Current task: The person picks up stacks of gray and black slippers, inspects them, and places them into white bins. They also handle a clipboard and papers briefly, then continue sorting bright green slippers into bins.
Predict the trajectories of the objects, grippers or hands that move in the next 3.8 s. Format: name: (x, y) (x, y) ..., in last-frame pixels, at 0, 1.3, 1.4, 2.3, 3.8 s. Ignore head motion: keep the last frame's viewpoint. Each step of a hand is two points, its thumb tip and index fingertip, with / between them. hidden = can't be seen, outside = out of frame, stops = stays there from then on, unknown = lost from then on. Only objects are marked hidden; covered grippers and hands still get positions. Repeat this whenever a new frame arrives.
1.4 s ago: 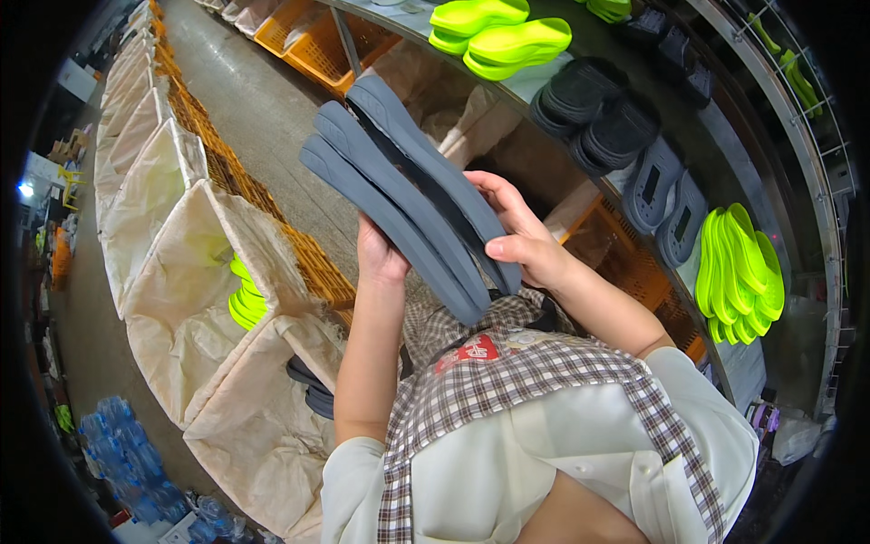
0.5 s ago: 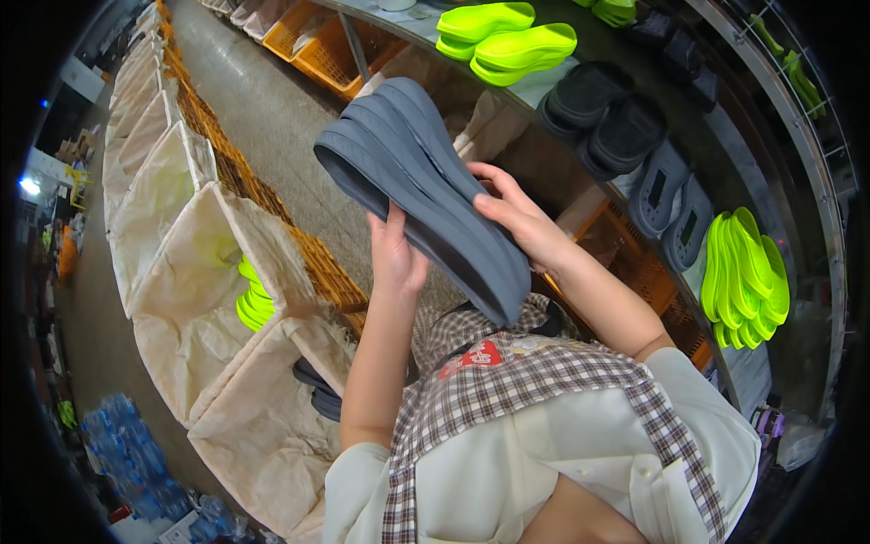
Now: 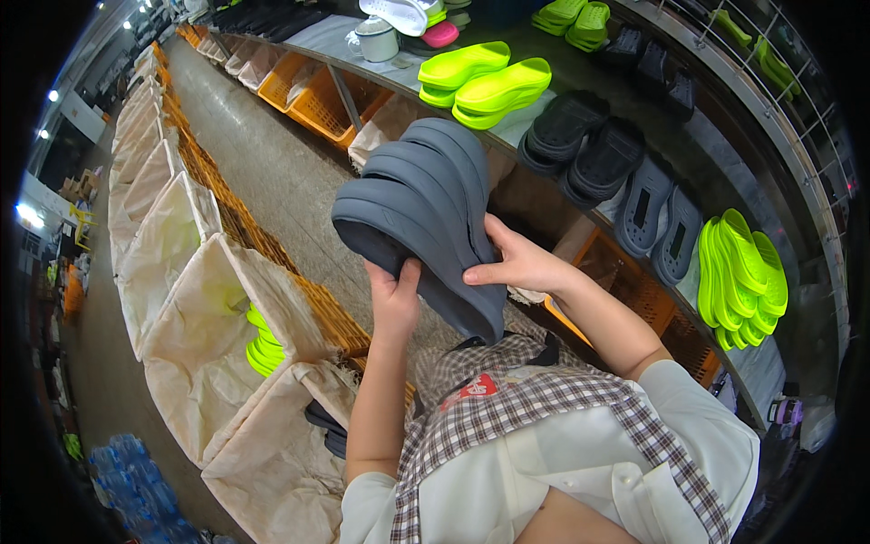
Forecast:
stack of gray slipper soles: (421, 218) (435, 251) (435, 249) (415, 242) (672, 209)
left hand: (411, 255)/(376, 223) (433, 271)/(446, 249) (434, 275)/(444, 251) (429, 271)/(452, 246) (510, 271)/(512, 237)
right hand: (467, 279)/(457, 222) (509, 279)/(484, 240) (512, 284)/(488, 242) (486, 330)/(485, 265) (708, 227)/(678, 214)

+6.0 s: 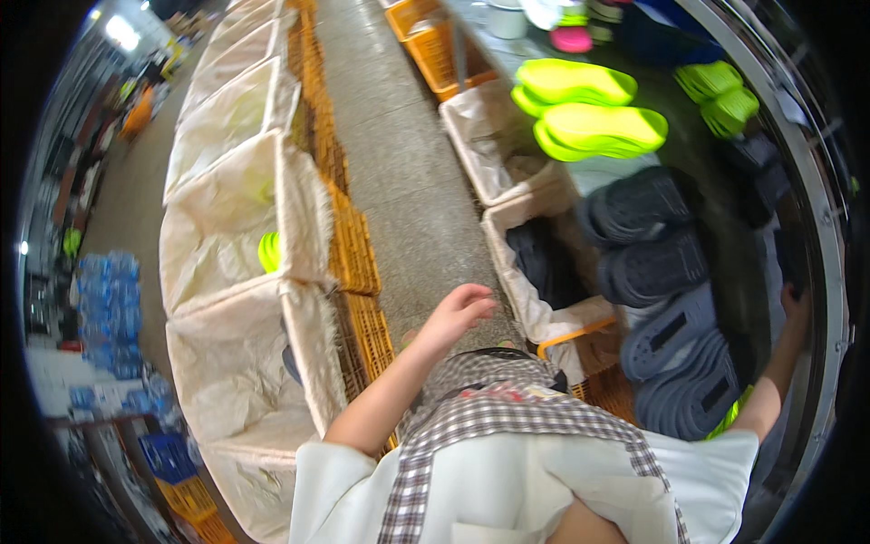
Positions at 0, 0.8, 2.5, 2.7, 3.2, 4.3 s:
stack of gray slipper soles: (792, 258) (393, 200) (433, 221) (437, 213) (448, 245) (446, 248)
left hand: (487, 301)/(488, 293) (362, 197)/(400, 177) (401, 228)/(409, 206) (413, 238)/(415, 208) (417, 246)/(442, 234) (419, 264)/(452, 270)
right hand: (798, 284)/(796, 279) (445, 335)/(474, 256) (424, 304)/(463, 223) (432, 317)/(473, 227) (483, 276)/(469, 256) (474, 339)/(476, 271)

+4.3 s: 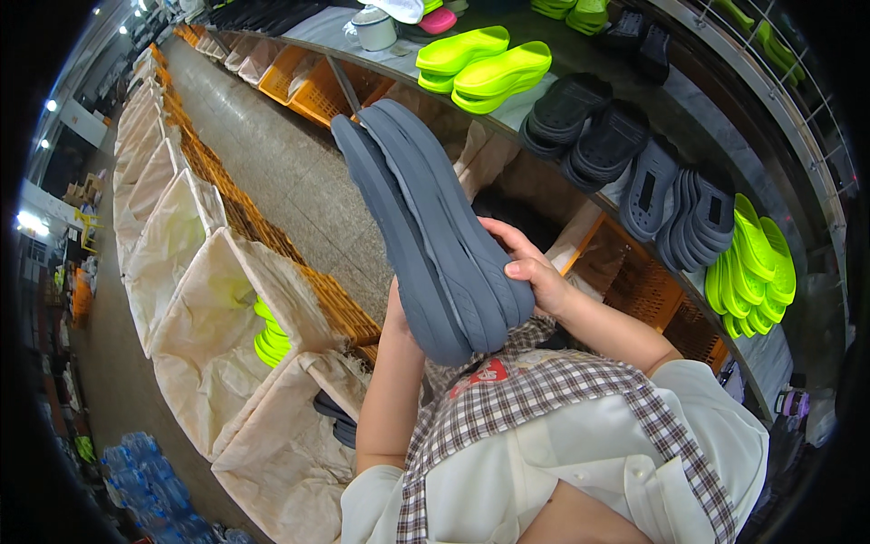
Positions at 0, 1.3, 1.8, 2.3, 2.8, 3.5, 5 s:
stack of gray slipper soles: (432, 234) (656, 187) (656, 188) (672, 181) (679, 205) stops
stack of black slipper soles: (652, 52) (652, 52) (652, 52) (652, 52) (652, 52) (675, 88) (255, 166)
left hand: (425, 246)/(454, 237) (423, 265)/(424, 254) (383, 280)/(387, 271) (389, 247)/(391, 243) (421, 207)/(421, 207) (393, 214)/(392, 213) (264, 184)/(288, 159)
right hand: (511, 267)/(475, 222) (675, 163)/(664, 173) (637, 181)/(641, 177) (646, 208)/(647, 193) (658, 80)/(666, 89) (690, 105)/(700, 103) (311, 291)/(274, 208)

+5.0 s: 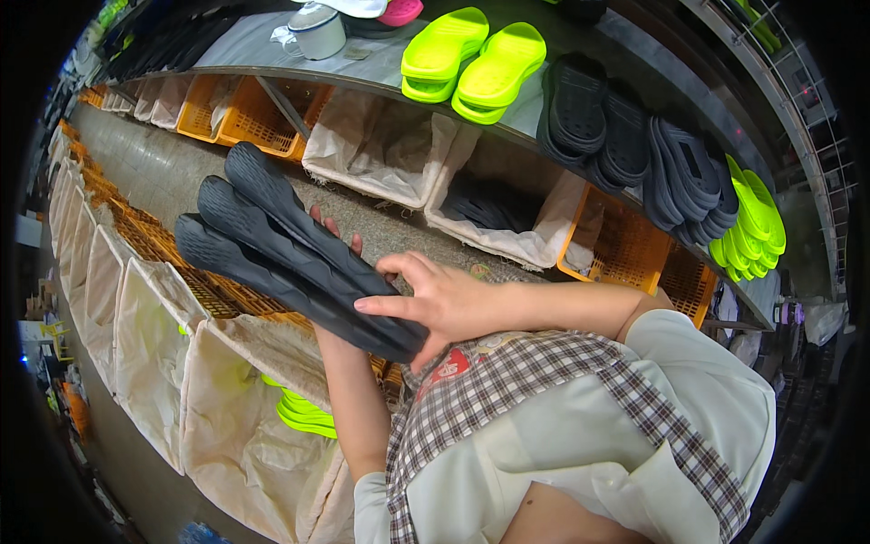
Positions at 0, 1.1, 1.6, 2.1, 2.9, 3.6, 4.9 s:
stack of black slipper soles: (292, 252) (322, 238) (330, 250) (384, 257) (365, 259) (382, 244) (642, 121)
left hand: (287, 257)/(302, 214) (332, 250)/(341, 219) (323, 266)/(321, 229) (349, 262)/(362, 239) (347, 267)/(368, 241) (362, 241)/(365, 213) (427, 242)/(429, 234)
right hand: (422, 366)/(358, 304) (390, 307)/(380, 213) (412, 280)/(390, 200) (428, 214)/(400, 216) (449, 260)/(403, 226) (448, 276)/(415, 222) (661, 89)/(648, 99)

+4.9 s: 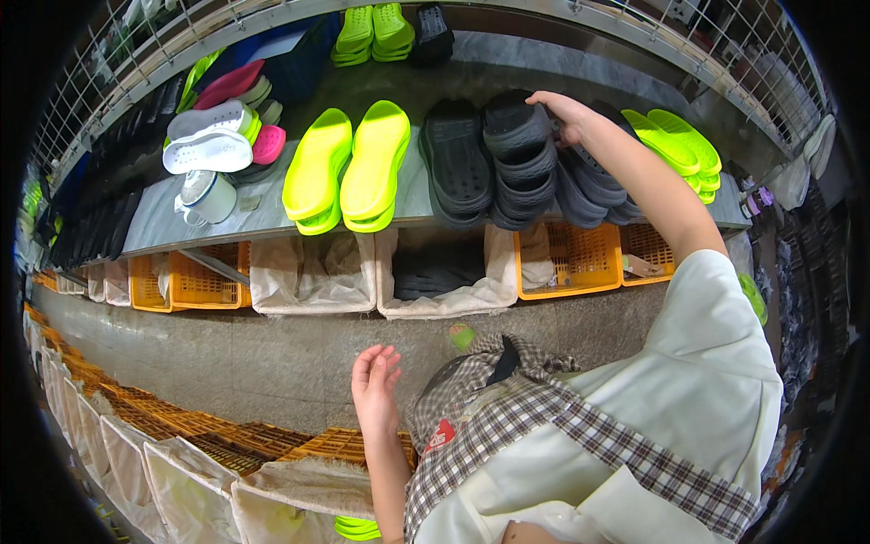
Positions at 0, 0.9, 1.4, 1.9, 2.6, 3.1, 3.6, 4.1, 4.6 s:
stack of black slipper soles: (432, 35) (432, 35) (434, 41) (150, 35) (261, 433) (279, 433) (277, 424) (302, 416) (298, 419)
left hand: (378, 356)/(378, 347) (378, 353)/(376, 350) (379, 350)/(378, 349) (364, 330)/(348, 313) (249, 443)/(255, 392) (268, 425)/(260, 391) (265, 422)/(274, 382) (281, 407)/(294, 375) (281, 419)/(292, 381)
right hand: (525, 99)/(520, 113) (451, 59)/(457, 59) (467, 50)/(465, 52) (533, 59)/(493, 73) (424, 469)/(315, 425) (419, 489)/(298, 426) (298, 418)/(274, 380) (291, 426)/(283, 380) (303, 421)/(293, 390)

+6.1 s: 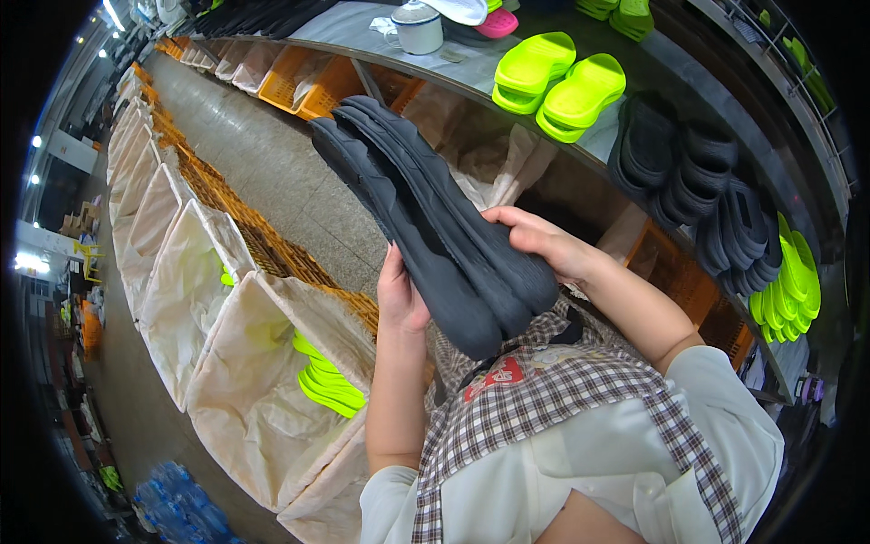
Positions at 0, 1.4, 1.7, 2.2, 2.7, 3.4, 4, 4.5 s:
stack of black slipper soles: (700, 169) (700, 169) (700, 169) (680, 167) (650, 202) (655, 218) (663, 219) (689, 240)
stack of black slipper soles: (435, 228) (475, 252) (553, 173) (649, 118) (629, 130) (625, 160) (624, 178) (616, 212)
short stack of black slipper soles: (643, 143) (643, 143) (643, 143) (643, 143) (620, 195) (609, 240) (619, 252) (616, 278)
short stack of black slipper soles: (673, 204) (673, 204) (673, 204) (673, 204) (675, 226) (675, 252) (686, 259) (682, 283)
left hand: (400, 237)/(427, 219) (446, 235)/(483, 226) (525, 134)/(554, 141) (654, 97)/(654, 110) (658, 109)/(639, 96) (642, 122)/(616, 110) (628, 151)/(614, 167) (620, 186)/(588, 166)
right hand: (505, 236)/(472, 220) (623, 214)/(619, 214) (736, 206)/(741, 199) (720, 122)/(722, 123) (698, 144)/(692, 136) (681, 148)/(671, 152) (685, 150)/(673, 152) (703, 158)/(687, 151)

